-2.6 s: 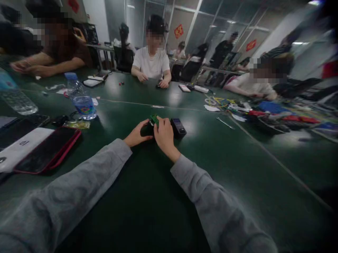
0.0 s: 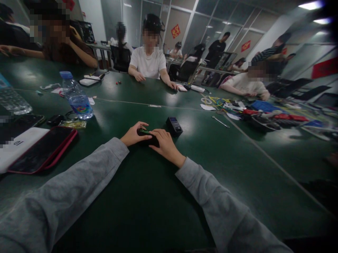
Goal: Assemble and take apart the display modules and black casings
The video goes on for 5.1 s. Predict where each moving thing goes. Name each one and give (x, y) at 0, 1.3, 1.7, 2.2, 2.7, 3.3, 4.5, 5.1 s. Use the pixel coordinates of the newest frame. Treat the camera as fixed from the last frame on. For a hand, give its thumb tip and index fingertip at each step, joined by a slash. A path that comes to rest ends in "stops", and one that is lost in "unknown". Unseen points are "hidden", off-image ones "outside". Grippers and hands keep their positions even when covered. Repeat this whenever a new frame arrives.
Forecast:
black plastic casing: (148, 138) (157, 136) (164, 141) (162, 140) (175, 136) (164, 126) stops
black plastic casing: (174, 127) (174, 125) (164, 123) (150, 125) stops
left hand: (150, 138)/(148, 126) (148, 131)/(148, 126) (148, 137)/(153, 133) (148, 134)/(154, 125) (148, 131)/(146, 129) stops
right hand: (151, 145)/(149, 132) (175, 127)/(178, 120) (164, 125)/(165, 120) (161, 150)/(160, 132) (175, 142)/(178, 130) (162, 132)/(167, 119) stops

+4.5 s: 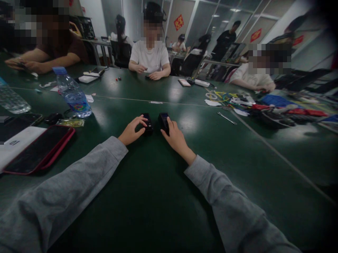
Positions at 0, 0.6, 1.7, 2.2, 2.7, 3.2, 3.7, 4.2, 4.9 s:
left hand: (145, 128)/(146, 127) (144, 129)/(146, 127) (144, 128)/(148, 127) (143, 129)/(145, 129) (150, 135)/(147, 129) (149, 134)/(145, 130) (150, 134)/(146, 130) (150, 134)/(148, 122) (150, 135)/(151, 122)
right hand: (162, 130)/(168, 116) (162, 130)/(168, 117) (161, 133)/(167, 120) stops

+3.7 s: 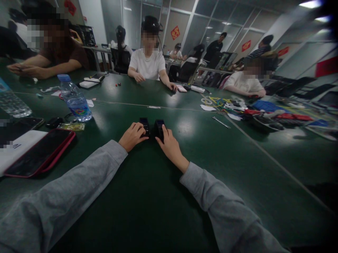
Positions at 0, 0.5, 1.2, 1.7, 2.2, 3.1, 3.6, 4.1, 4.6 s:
black plastic casing: (160, 129) (160, 129) (159, 130) (163, 127) (176, 129) (175, 131) (225, 145) (242, 159) (267, 181)
left hand: (148, 138)/(144, 134) (148, 137)/(147, 126) (149, 138)/(150, 126) (148, 138)/(149, 126) (148, 138)/(149, 126) (148, 138)/(149, 126) (149, 138)/(149, 125) (134, 121)/(136, 119) (134, 121)/(134, 120)
right hand: (158, 137)/(163, 125) (158, 137)/(164, 124) (158, 137)/(163, 125) (162, 134)/(169, 121) (176, 134)/(181, 125) (179, 131)/(182, 127) (241, 149)/(235, 151) unknown

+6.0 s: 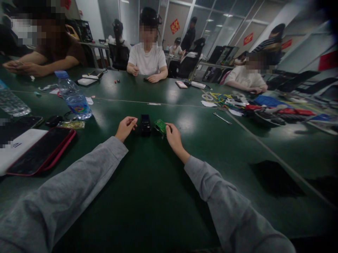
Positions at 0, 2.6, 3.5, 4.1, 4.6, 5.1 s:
black plastic casing: (276, 179) (262, 163) (153, 156) stops
display module with green circuit board: (161, 127) (269, 161) (152, 154) stops
black plastic casing: (146, 125) (146, 125) (146, 125) (153, 125) (170, 117) (167, 121)
left hand: (137, 120)/(137, 120) (138, 121)/(138, 122) (141, 124)/(140, 123) (144, 132)/(146, 127) (142, 129)/(144, 125) (142, 129)/(144, 125)
right hand: (167, 125)/(164, 124) (259, 164)/(270, 154) (158, 135)/(156, 125) (153, 132)/(155, 122) (170, 124)/(174, 115) (170, 123)/(172, 120)

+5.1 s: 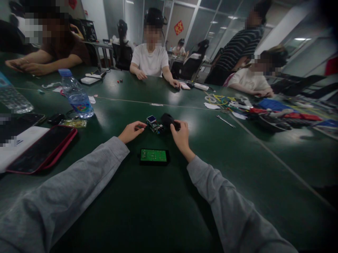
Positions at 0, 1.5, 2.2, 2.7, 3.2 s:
black plastic casing: (170, 122) hidden (278, 183) stops

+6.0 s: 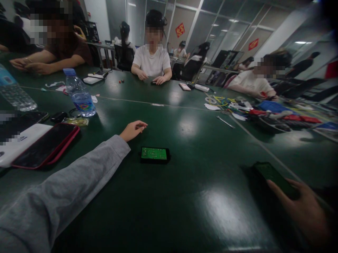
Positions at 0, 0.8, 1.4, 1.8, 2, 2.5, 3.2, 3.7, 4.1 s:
black plastic casing: (275, 182) (166, 124) (160, 124) (160, 127) (159, 128) (158, 128) (163, 126) stops
display module with green circuit board: (276, 178) hidden hidden hidden hidden hidden (153, 128) stops
left hand: (144, 128)/(147, 126) (144, 128)/(147, 125) (145, 128)/(147, 125) (145, 128)/(147, 126) (146, 129)/(149, 126) (147, 130)/(150, 127) (146, 130)/(149, 124) (148, 129)/(147, 119) (151, 139)/(150, 119)
right hand: (270, 184)/(281, 182) (170, 129)/(168, 120) (161, 135)/(160, 123) (159, 136)/(162, 122) (158, 137)/(160, 123) (156, 137)/(160, 121) (162, 133)/(165, 120) (160, 134)/(164, 121) (159, 134)/(161, 123)

